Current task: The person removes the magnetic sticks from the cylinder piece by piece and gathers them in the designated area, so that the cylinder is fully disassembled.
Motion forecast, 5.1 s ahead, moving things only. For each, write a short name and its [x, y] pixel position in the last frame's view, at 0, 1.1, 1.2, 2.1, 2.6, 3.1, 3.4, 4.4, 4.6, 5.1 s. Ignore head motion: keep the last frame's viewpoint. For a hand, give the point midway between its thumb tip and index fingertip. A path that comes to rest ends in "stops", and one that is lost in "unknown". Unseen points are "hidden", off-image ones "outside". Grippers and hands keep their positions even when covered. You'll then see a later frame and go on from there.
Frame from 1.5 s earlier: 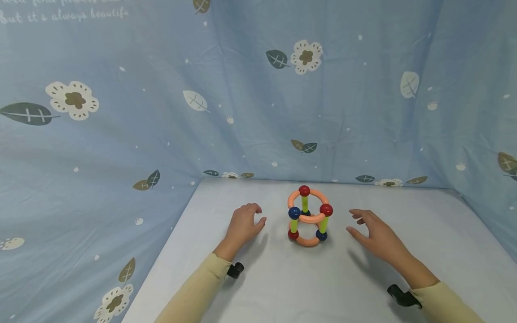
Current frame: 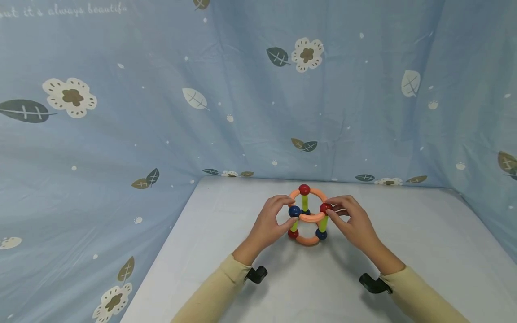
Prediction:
orange curved magnetic stick: [312, 218] [313, 219] [312, 219] [312, 219] [310, 220] [302, 227] stops
left hand: [295, 212] [309, 221] [309, 221] [309, 223] [307, 223] [306, 222] [307, 222] [299, 211] [294, 210] [287, 215]
right hand: [326, 209] [325, 209] [324, 210] [323, 210] [324, 209] [324, 209] [324, 209] [329, 211] [330, 213] [331, 224]

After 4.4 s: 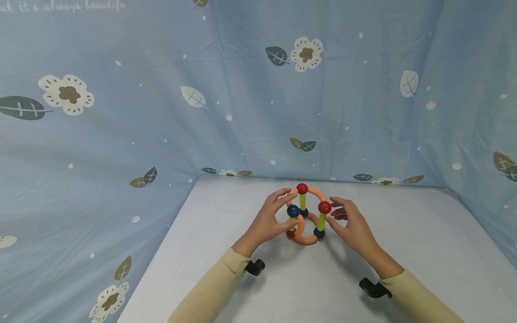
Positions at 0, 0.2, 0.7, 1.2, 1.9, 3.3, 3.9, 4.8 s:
orange curved magnetic stick: [301, 225] [301, 225] [301, 225] [301, 225] [301, 225] [318, 232] stops
orange curved magnetic stick: [291, 194] [291, 194] [291, 194] [291, 194] [291, 194] [292, 212] stops
blue magnetic ball: [293, 211] [293, 211] [293, 211] [293, 211] [293, 211] [308, 220] stops
left hand: [297, 210] [293, 209] [286, 214] [284, 224] [288, 233] [298, 243] stops
right hand: [328, 210] [329, 213] [329, 224] [327, 232] [322, 235] [322, 223] stops

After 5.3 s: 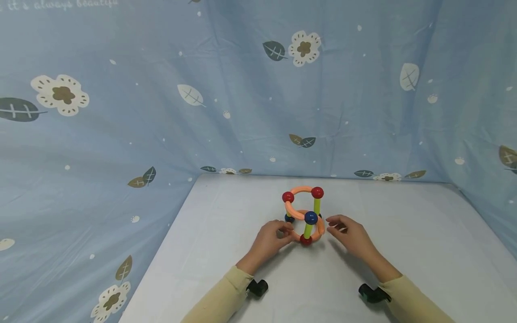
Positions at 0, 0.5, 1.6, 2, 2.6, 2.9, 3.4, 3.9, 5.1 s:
orange curved magnetic stick: [322, 227] [322, 227] [321, 225] [322, 225] [322, 225] [323, 224] [333, 225] [348, 227] [366, 228]
left hand: [294, 237] [284, 224] [306, 217] [312, 221] stops
right hand: [328, 226] [325, 222] [314, 220] [314, 220] [315, 220] [315, 221] [325, 221] [342, 226] [362, 228]

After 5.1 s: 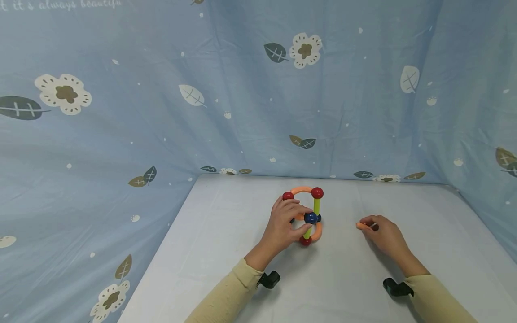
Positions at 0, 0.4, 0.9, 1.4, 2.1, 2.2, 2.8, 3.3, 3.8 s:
left hand: [311, 220] [311, 221] [311, 220] [311, 221] [302, 216] stops
right hand: [361, 228] [361, 228] [363, 227] [358, 221] [341, 223] [339, 223] [320, 220] [310, 221] [309, 220]

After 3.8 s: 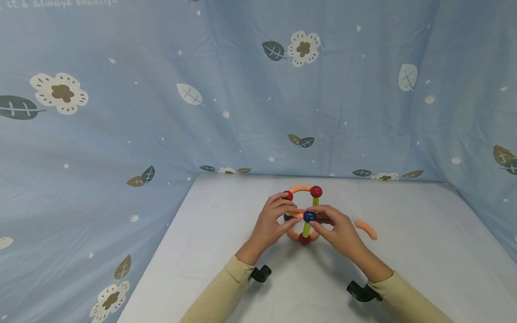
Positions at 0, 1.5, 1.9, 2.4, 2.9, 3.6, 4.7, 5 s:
left hand: [299, 218] [297, 217] [295, 219] [297, 223] [299, 228] [306, 232] stops

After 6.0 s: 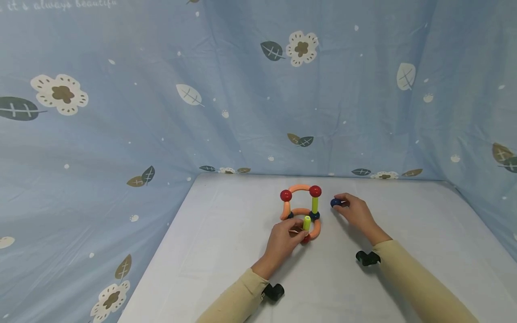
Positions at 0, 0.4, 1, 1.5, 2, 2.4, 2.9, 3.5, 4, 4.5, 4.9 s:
right hand: [335, 203] [336, 198] [335, 198] [336, 198] [337, 199] [339, 199] [339, 203] [331, 215] [324, 221] [314, 226] [307, 229]

